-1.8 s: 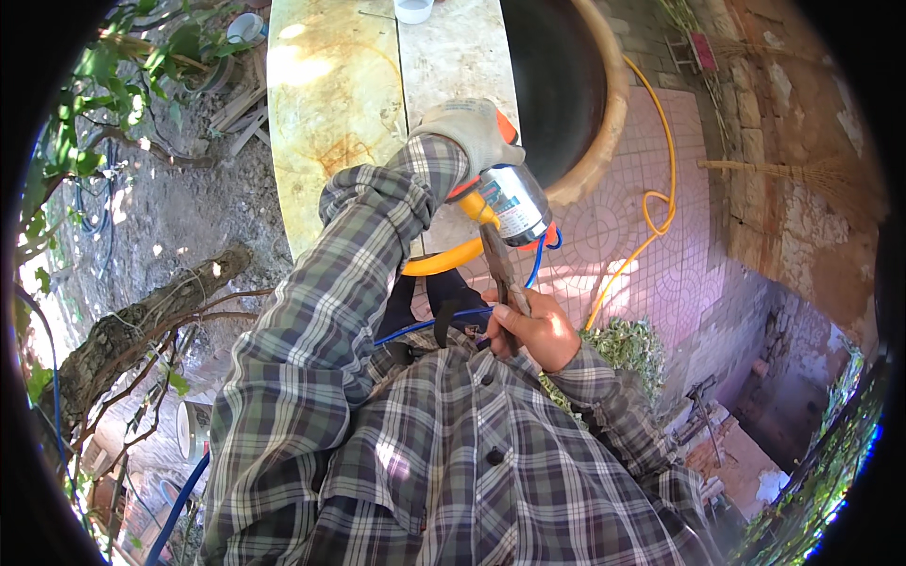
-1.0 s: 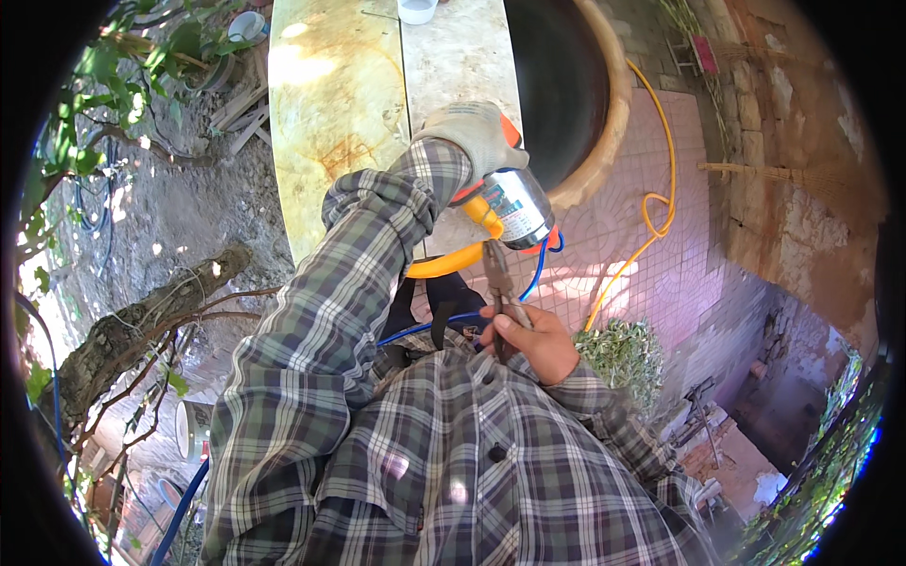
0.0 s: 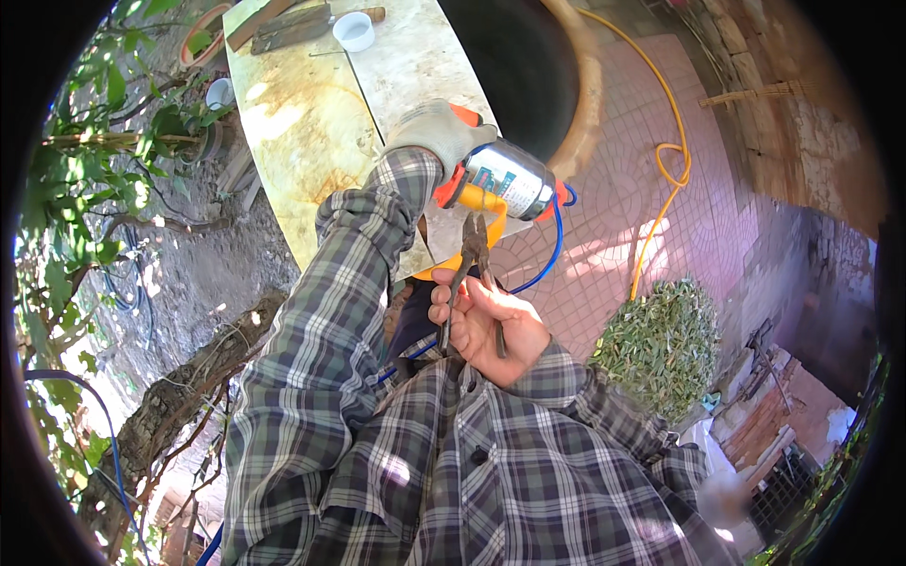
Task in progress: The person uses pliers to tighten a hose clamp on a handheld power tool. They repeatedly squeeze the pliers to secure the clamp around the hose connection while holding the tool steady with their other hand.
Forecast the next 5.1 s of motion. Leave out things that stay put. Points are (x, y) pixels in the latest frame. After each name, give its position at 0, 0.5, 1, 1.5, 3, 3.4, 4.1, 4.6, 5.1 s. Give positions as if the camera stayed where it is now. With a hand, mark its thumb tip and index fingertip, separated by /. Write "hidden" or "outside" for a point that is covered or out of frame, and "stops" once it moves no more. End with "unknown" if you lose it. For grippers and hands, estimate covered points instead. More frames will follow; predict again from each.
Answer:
steel and orange water pump: (503, 177) (504, 178) (509, 184) (508, 181) (455, 203) (477, 192) (484, 198) (490, 192) (480, 152)
metal pliers: (474, 269) (481, 263) (482, 263) (482, 296) (498, 166) (528, 162) (455, 149) (472, 123) (494, 64)
yellow hose: (444, 267) (449, 267) (448, 267) (449, 261) (414, 257) (350, 316) (348, 335) (313, 332) (263, 255)
left hand: (499, 138)/(456, 139) (495, 139)/(450, 133) (508, 147)/(459, 141) (505, 143)/(469, 138) (436, 256)/(415, 251) (460, 252)/(436, 249) (463, 274)/(439, 267) (407, 292)/(403, 288) (357, 200)/(355, 195)
right hand: (479, 278)/(440, 275) (490, 263)/(450, 270) (463, 296)/(472, 304) (496, 331)/(502, 324) (477, 221)/(495, 203) (505, 203)/(518, 199) (466, 185)/(453, 140) (482, 173)/(486, 128) (492, 108)/(520, 79)

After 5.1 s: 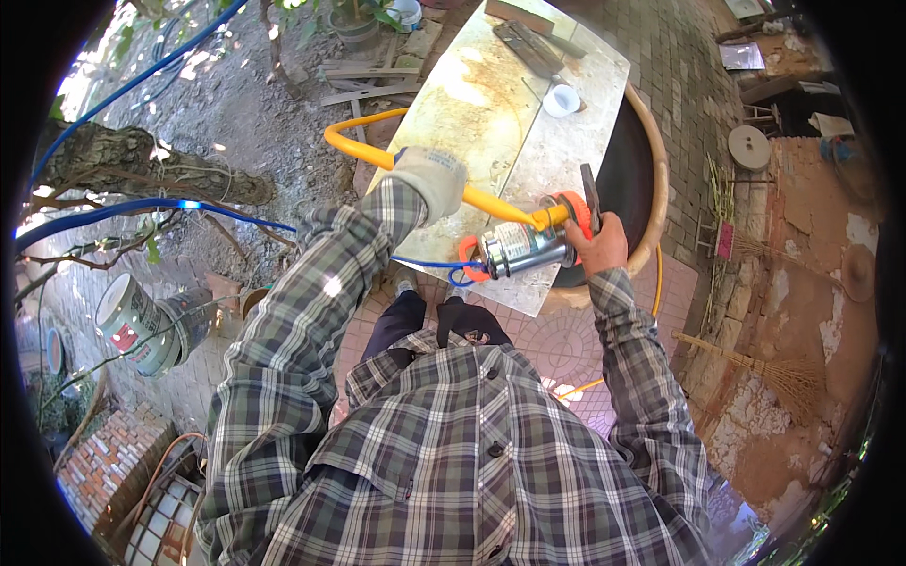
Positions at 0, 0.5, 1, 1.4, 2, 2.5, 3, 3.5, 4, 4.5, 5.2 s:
steel and orange water pump: (528, 242) (484, 246) (478, 249) (479, 251) (474, 246) (483, 242) stops
metal pliers: (592, 202) (543, 221) (550, 201) (506, 174) (501, 168) (521, 175) stops
yellow hose: (382, 158) (379, 122) (359, 193) (370, 205) (364, 209) (343, 226) (343, 226) (343, 226) (343, 226) (410, 220) (410, 222)
small white plastic cup: (562, 100) (562, 100) (562, 100) (562, 100) (562, 100) (562, 100) (562, 100) (562, 100) (562, 100) (530, 108) (505, 143)
left hand: (445, 194)/(442, 189) (418, 154)/(418, 155) (421, 236)/(418, 215) (440, 245)/(436, 228) (443, 239)/(436, 210) (430, 297)/(426, 263) (421, 311)/(414, 279) (412, 348)/(407, 321) (379, 264)/(366, 228) (383, 245)/(374, 208) (383, 252)/(374, 217)
right hand: (567, 225)/(594, 224) (522, 251)/(557, 255) (537, 221)/(544, 234) (508, 201)/(518, 186) (509, 182)/(502, 179) (366, 362)/(368, 357) outside outside (552, 295)/(551, 295) (537, 123)/(542, 120) (521, 116)/(534, 110)

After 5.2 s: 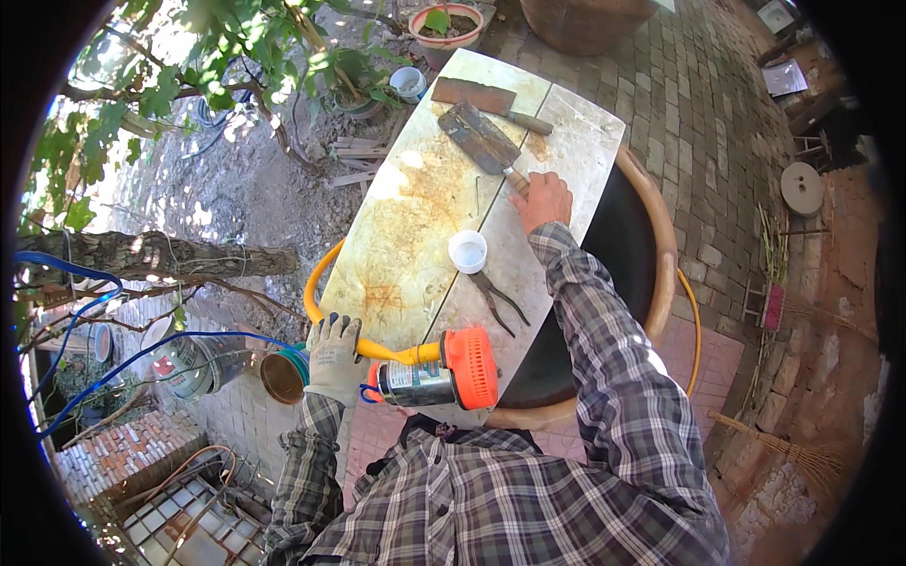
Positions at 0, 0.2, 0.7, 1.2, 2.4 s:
yellow hose: (365, 347) (364, 352) (355, 348) (306, 335) (296, 339)
broad cleaver with wooden handle: (478, 139) (471, 141) (476, 249) (389, 372) (363, 355)
left hand: (361, 354)/(354, 320) (359, 357)/(351, 326) (366, 354)/(358, 336) (399, 356)/(386, 342) (395, 352)/(390, 342)
right hand: (513, 195)/(529, 184) (501, 190)/(513, 182) (514, 311)/(516, 328) (427, 424)/(435, 424) (419, 416)/(440, 420)

